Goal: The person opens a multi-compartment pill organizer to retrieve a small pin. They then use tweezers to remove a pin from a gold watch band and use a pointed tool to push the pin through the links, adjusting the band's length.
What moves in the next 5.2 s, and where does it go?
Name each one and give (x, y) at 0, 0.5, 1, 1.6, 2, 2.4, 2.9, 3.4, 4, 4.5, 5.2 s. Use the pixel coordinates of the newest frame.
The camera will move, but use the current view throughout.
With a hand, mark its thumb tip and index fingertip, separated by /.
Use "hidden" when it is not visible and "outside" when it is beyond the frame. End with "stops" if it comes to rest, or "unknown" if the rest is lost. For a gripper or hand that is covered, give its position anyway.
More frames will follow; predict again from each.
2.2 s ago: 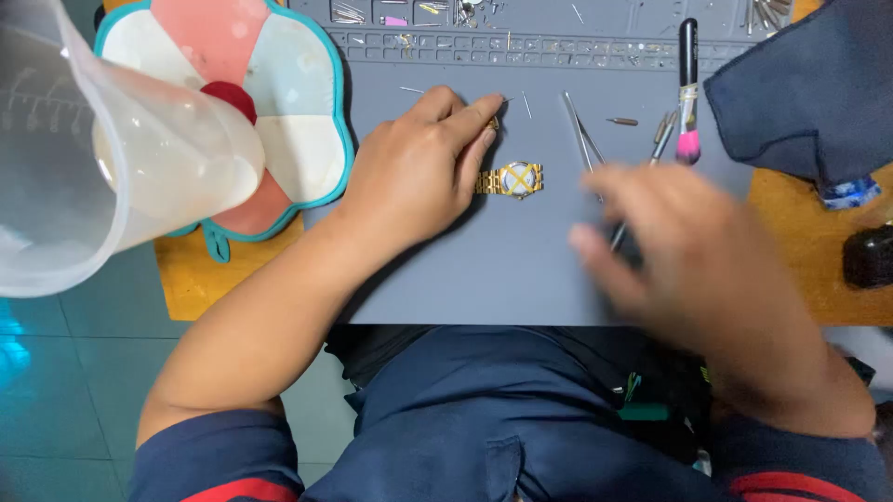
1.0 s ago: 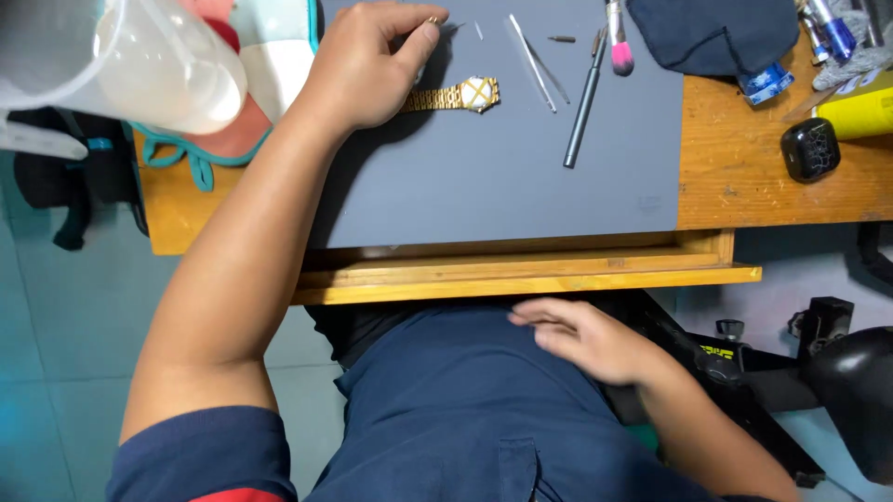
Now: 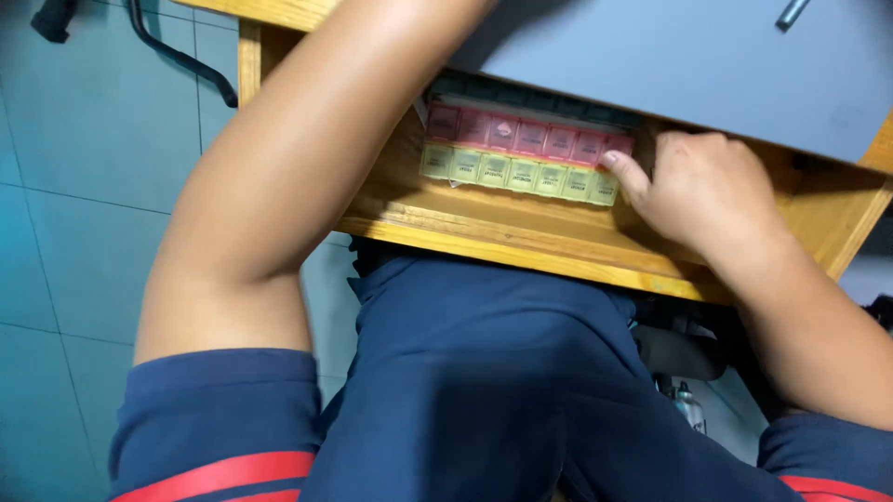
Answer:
multicolored pill organizer: (527, 132) (530, 137) (608, 264) (641, 23) (607, 5) (605, 9) (606, 8) (607, 14) (594, 19) (590, 14) (607, 14)
left hand: (535, 7)/(482, 48) (445, 132)/(427, 125) (479, 304)/(449, 254) (544, 37)/outside (611, 53)/outside (602, 79)/(591, 24) (607, 91)/(582, 37) (604, 73)/(576, 43) (548, 62)/(569, 20) (503, 124)/(538, 36) (511, 59)/(535, 33)
right hand: (605, 160)/(665, 181) (610, 177)/(625, 180) (726, 345)/(731, 255) (728, 136)/(836, 6) (696, 105)/outside (620, 135)/(670, 62) (661, 76)/(670, 57) (632, 125)/(654, 60) (587, 92)/(652, 72) (619, 164)/(683, 64) (673, 178)/(717, 80)

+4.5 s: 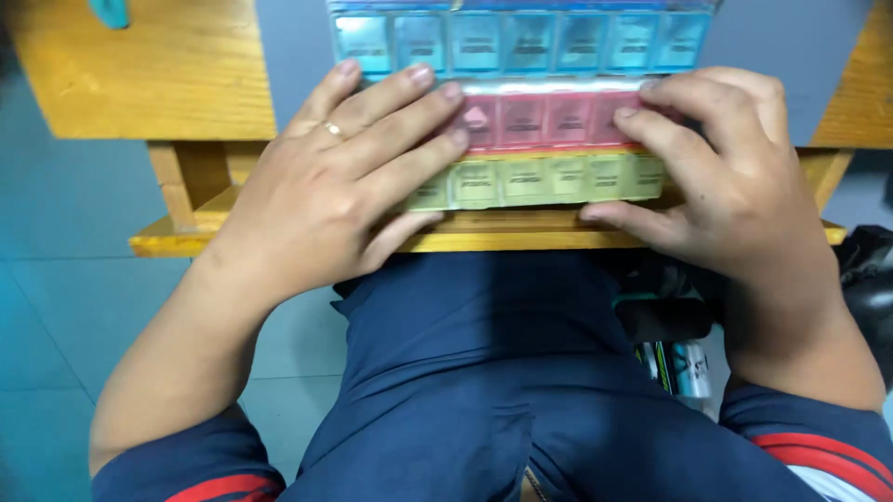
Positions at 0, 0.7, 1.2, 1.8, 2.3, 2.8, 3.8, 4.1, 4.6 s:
multicolored pill organizer: (522, 81) (550, 73) (525, 79) (512, 87) (485, 83) (502, 75) (546, 69) (535, 79) (546, 69)
left hand: (452, 215)/(469, 131) (447, 150)/(467, 119) (395, 208)/(456, 117) (420, 191)/(432, 132) (400, 139)/(403, 131) (397, 211)/(416, 187) (529, 198)/(577, 146) (513, 194)/(558, 141) (600, 172)/(580, 87)
right hand: (578, 225)/(627, 118) (633, 235)/(666, 127) (610, 212)/(637, 132) (569, 239)/(614, 132) (473, 249)/(479, 185) (486, 223)/(455, 198) (632, 161)/(659, 77) (611, 155)/(643, 83) (581, 167)/(648, 83)

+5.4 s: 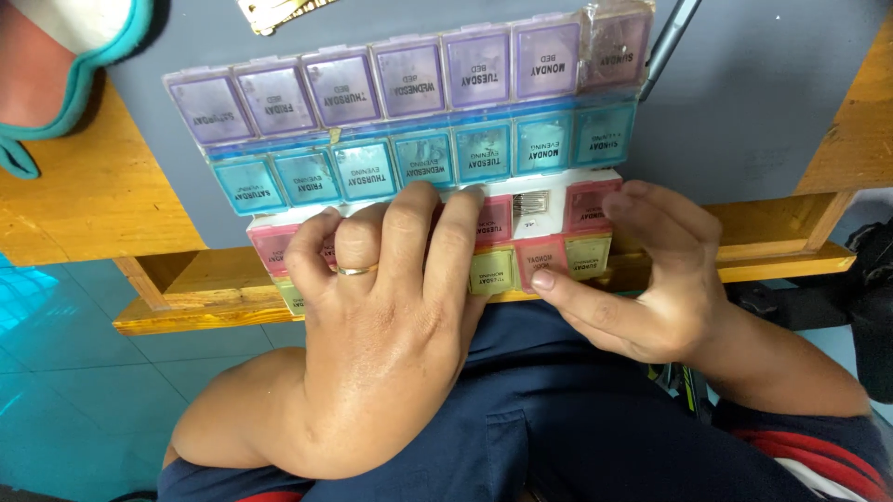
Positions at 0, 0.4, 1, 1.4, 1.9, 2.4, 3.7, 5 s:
multicolored pill organizer: (426, 179) (423, 175) (425, 177) (423, 179) (426, 173) (425, 177) (434, 171) (393, 179)
left hand: (460, 259)/(464, 190) (454, 257)/(472, 218) (455, 270)/(474, 286) (455, 266)/(467, 280) (441, 311)/(450, 295) (425, 323)/(418, 303) (372, 292)/(345, 278) (315, 330)/(273, 250)
right hand: (542, 279)/(540, 274) (543, 274)/(536, 264) (550, 280)/(532, 272) (546, 281)/(532, 271) (548, 300)/(533, 270) (536, 289)/(523, 275) (538, 283)/(547, 265) (434, 351)/(456, 241)

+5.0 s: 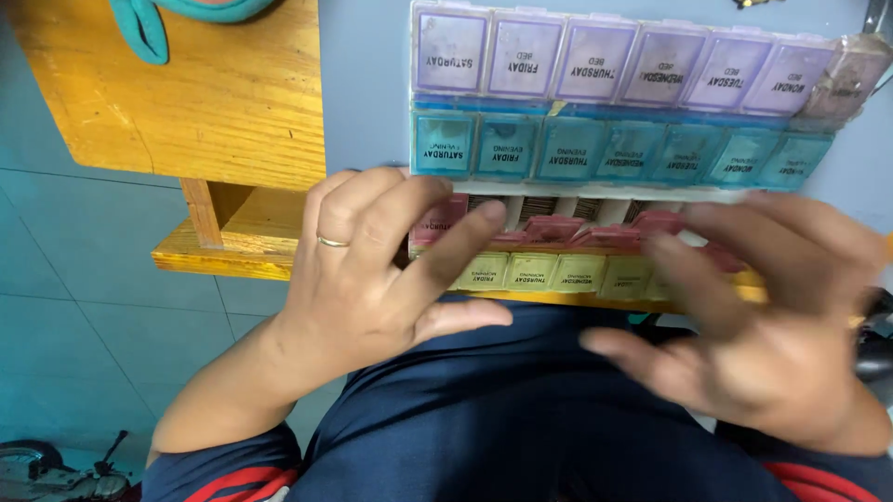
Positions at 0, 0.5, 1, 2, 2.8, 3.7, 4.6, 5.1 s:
multicolored pill organizer: (628, 170) (601, 172) (591, 169) (611, 164) (605, 173) (611, 169) stops
metal tweezers: hidden outside outside (850, 183) (720, 285) (672, 273) (673, 277) (791, 264)
left hand: (511, 309)/(489, 220) (565, 297)/(588, 276) (548, 280)/(575, 292) (600, 264)/(604, 266) (587, 282)/(592, 282) (564, 283)/(594, 271) (575, 285)/(596, 270) (611, 314)/(600, 286)
right hand: (594, 345)/(657, 242) (748, 360)/(740, 242) (855, 42)/outside (791, 208)/(820, 154) (673, 283)/(695, 254) (642, 262)/(649, 245) (645, 268)/(647, 254) (727, 252)/(753, 231)

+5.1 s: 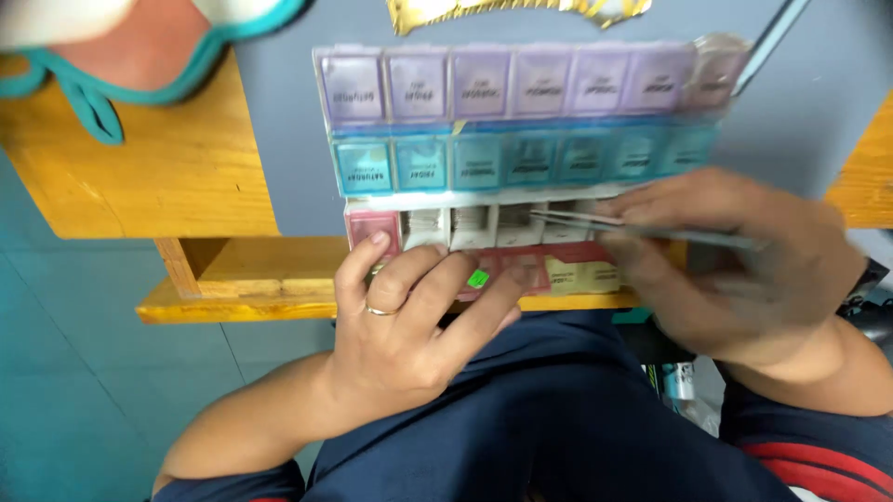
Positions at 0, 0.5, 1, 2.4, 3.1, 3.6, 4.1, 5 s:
gold watch: (513, 7) outside outside outside outside outside outside outside
metal tweezers: (649, 230) outside outside outside outside outside outside outside
left hand: (529, 302)/(513, 276) (500, 58)/(478, 10) outside outside outside outside outside outside
right hand: (616, 232)/(632, 210) outside outside outside outside outside outside outside

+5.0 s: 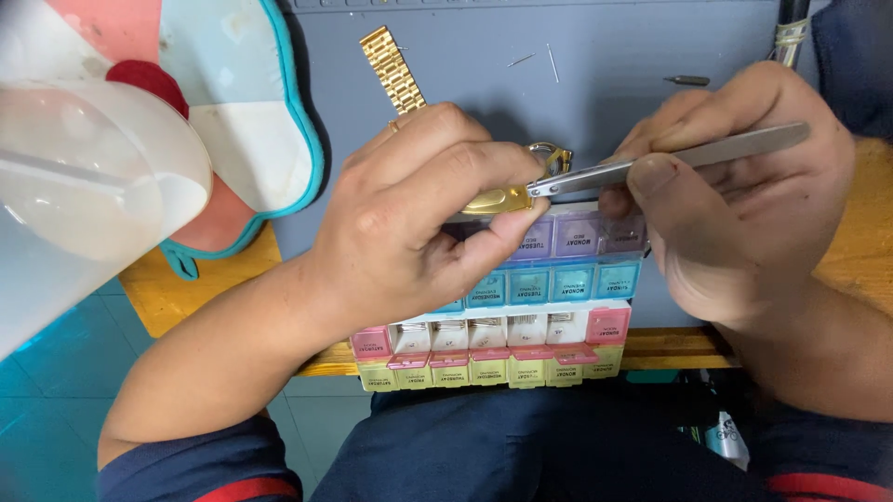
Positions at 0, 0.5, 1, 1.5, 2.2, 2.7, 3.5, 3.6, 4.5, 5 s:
gold watch: (502, 199) (511, 210) (514, 204) (524, 204) (508, 203) (511, 196) (527, 206) (526, 207) (525, 209) (459, 176)
metal tweezers: (670, 159) (679, 175) (685, 163) (681, 159) (677, 160) (682, 157) (698, 165) (697, 166) (703, 163) (711, 72)
left hand: (536, 193)/(531, 170) (538, 222)/(537, 179) (545, 219)/(533, 170) (548, 216)/(535, 173) (547, 222)/(544, 170) (518, 212)/(538, 182) (525, 222)/(561, 170) (527, 221)/(559, 170) (515, 216)/(557, 177) (454, 194)/(484, 122)
right hand: (639, 152)/(678, 150) (643, 176)/(691, 161) (658, 160)/(705, 147) (654, 160)/(697, 147) (651, 159)/(690, 144) (652, 151)/(695, 140) (667, 168)/(707, 148) (667, 169)/(706, 149) (677, 156)/(718, 136) (691, 62)/(691, 87)

